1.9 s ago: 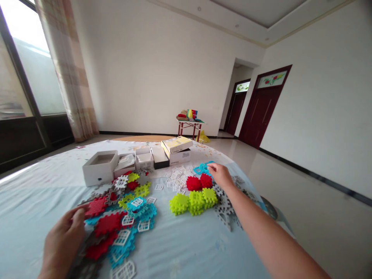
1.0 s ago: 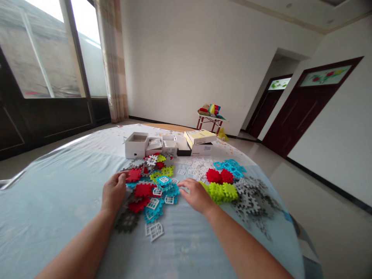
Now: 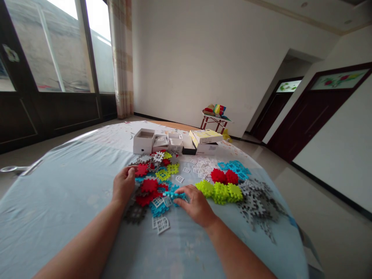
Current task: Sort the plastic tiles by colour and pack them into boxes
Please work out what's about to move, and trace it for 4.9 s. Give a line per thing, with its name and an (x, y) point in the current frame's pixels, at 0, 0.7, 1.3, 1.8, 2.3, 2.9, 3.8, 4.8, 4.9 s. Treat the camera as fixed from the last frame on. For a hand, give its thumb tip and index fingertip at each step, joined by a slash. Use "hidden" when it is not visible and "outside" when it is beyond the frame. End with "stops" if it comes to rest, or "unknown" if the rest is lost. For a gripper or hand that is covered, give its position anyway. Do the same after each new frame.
blue plastic tile: (174, 195) (187, 193) (224, 165) (237, 165) hidden hidden hidden hidden hidden
white arched window tile: (169, 194) (183, 202) stops
right hand: (175, 201)/(174, 195) (185, 189)/(182, 190) (225, 162)/(223, 163) (241, 158)/(242, 156) (189, 187)/(185, 184) (171, 197)/(167, 194) (185, 183)/(184, 182) (180, 179)/(178, 176) (179, 179)/(178, 175)

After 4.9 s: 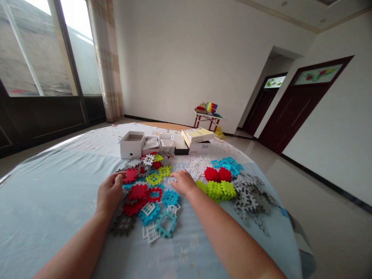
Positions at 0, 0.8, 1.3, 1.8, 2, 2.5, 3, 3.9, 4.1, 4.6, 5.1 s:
teal square frame tile: (166, 224) (166, 224) (166, 224) (166, 224) (166, 224) (166, 224) (166, 224) (166, 226) (176, 211) (232, 162) hidden
white arched window tile: (172, 181) (188, 170) hidden hidden hidden hidden hidden hidden hidden hidden hidden
white arched window tile: (152, 233) (152, 233) (155, 234) (161, 205) (170, 215) stops
right hand: (172, 182)/(170, 178) (187, 171)/(184, 165) (149, 253)/(148, 233) (165, 204)/(163, 207) (182, 178)/(182, 183) (198, 160)/(198, 158) (177, 201)/(173, 199) (163, 247)/(160, 213) (166, 231)/(165, 201) (231, 164)/(233, 158) (219, 164)/(218, 160)

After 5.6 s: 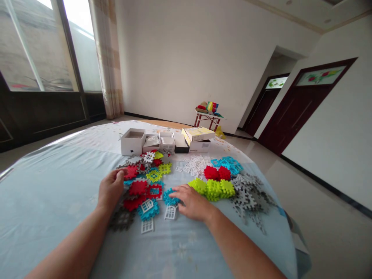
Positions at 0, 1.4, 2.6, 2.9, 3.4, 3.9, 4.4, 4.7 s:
white arched window tile: (174, 206) (174, 206) (175, 202) (196, 171) hidden hidden hidden hidden
white arched window tile: (170, 212) (170, 212) (170, 212) (170, 212) (170, 212) (169, 208) (186, 184) (199, 167)
blue plastic tile: (171, 197) (229, 162) hidden hidden hidden hidden hidden hidden
right hand: (179, 204)/(168, 197) (235, 160)/(234, 154) (175, 205)/(174, 204) (195, 172)/(194, 172) (175, 201)/(172, 196) (170, 210)/(168, 210) (189, 182)/(186, 184) (201, 168)/(200, 162)

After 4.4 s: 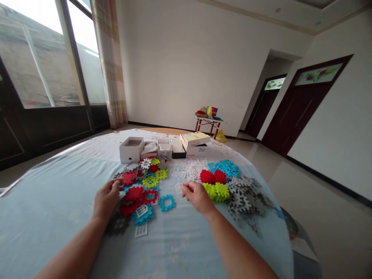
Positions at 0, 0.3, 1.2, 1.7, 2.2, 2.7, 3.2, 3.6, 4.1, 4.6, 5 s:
white arched window tile: (180, 188) (193, 172) hidden hidden hidden hidden hidden hidden hidden hidden hidden
blue arched frame tile: (167, 203) (167, 203) (167, 203) (216, 167) hidden hidden hidden hidden hidden hidden hidden
solid red tile: (134, 194) (134, 194) (134, 194) (134, 194) (134, 194) (137, 192) (141, 202) (172, 177) (209, 173) stops
left hand: (120, 181)/(124, 181) (121, 181)/(125, 180) (120, 181)/(124, 180) (121, 180)/(124, 179) (124, 180)/(127, 180) (143, 195)/(139, 188) (141, 207)/(148, 191) (171, 184)/(173, 170) (206, 177)/(209, 166) (156, 168)/(157, 165) (125, 185)/(124, 176)
right hand: (182, 186)/(180, 188) (195, 172)/(195, 167) (170, 211)/(169, 207) (213, 173)/(213, 173) (201, 180)/(199, 178) (172, 221)/(168, 220) (174, 219)/(169, 219) (175, 218)/(170, 219) (176, 218)/(176, 224) (175, 217)/(170, 218) (175, 218)/(170, 218)

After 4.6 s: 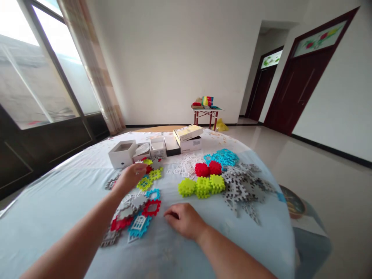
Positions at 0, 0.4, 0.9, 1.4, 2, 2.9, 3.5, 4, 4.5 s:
solid red tile: (120, 185) (120, 185) (128, 186) (146, 175) (203, 167) stops
solid blue tile: (124, 194) (124, 194) (124, 194) (124, 194) (124, 194) (124, 194) (127, 199) (130, 196) (141, 193)
left hand: (146, 170)/(148, 167) (117, 192)/(116, 183) (131, 194)/(128, 184) (152, 180)/(148, 171) (208, 170)/(201, 158) (124, 192)/(126, 190) (130, 196)/(131, 190) (129, 197)/(129, 190) (138, 195)/(136, 190)
right hand: (167, 218)/(163, 220) (167, 218)/(163, 220) (167, 219)/(163, 219) (167, 218)/(162, 218) (170, 218)/(171, 223) (167, 218)/(164, 218) (166, 219)/(163, 218) (166, 217)/(162, 217) (166, 213)/(164, 209)

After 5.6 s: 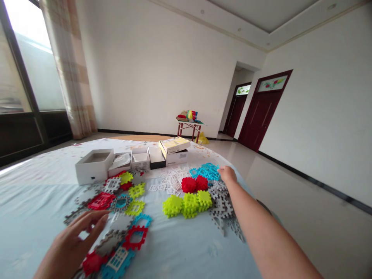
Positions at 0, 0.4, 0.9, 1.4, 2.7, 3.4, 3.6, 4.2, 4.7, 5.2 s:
red square frame tile: (136, 237) (136, 237) (135, 241) (151, 234) (203, 181) stops
blue square frame tile: (142, 222) (142, 222) (142, 222) (142, 222) (142, 222) (141, 226) (139, 228) (150, 237) (150, 235) (208, 170)
left hand: (105, 222)/(108, 217) (96, 218)/(98, 216) (87, 215)/(91, 215) (88, 216)/(92, 217) (91, 215)/(93, 215) (92, 216)/(94, 218) (91, 215)/(94, 218) (92, 216)/(95, 217) (93, 216)/(93, 216) (95, 215)/(95, 215)
right hand: (219, 169)/(218, 169) (209, 164)/(207, 164) (135, 258)/(131, 243) (158, 227)/(154, 228) (204, 179)/(207, 171) (143, 238)/(139, 228) (137, 246)/(132, 235) (153, 230)/(148, 225) (149, 252)/(147, 225) (207, 173)/(209, 165)

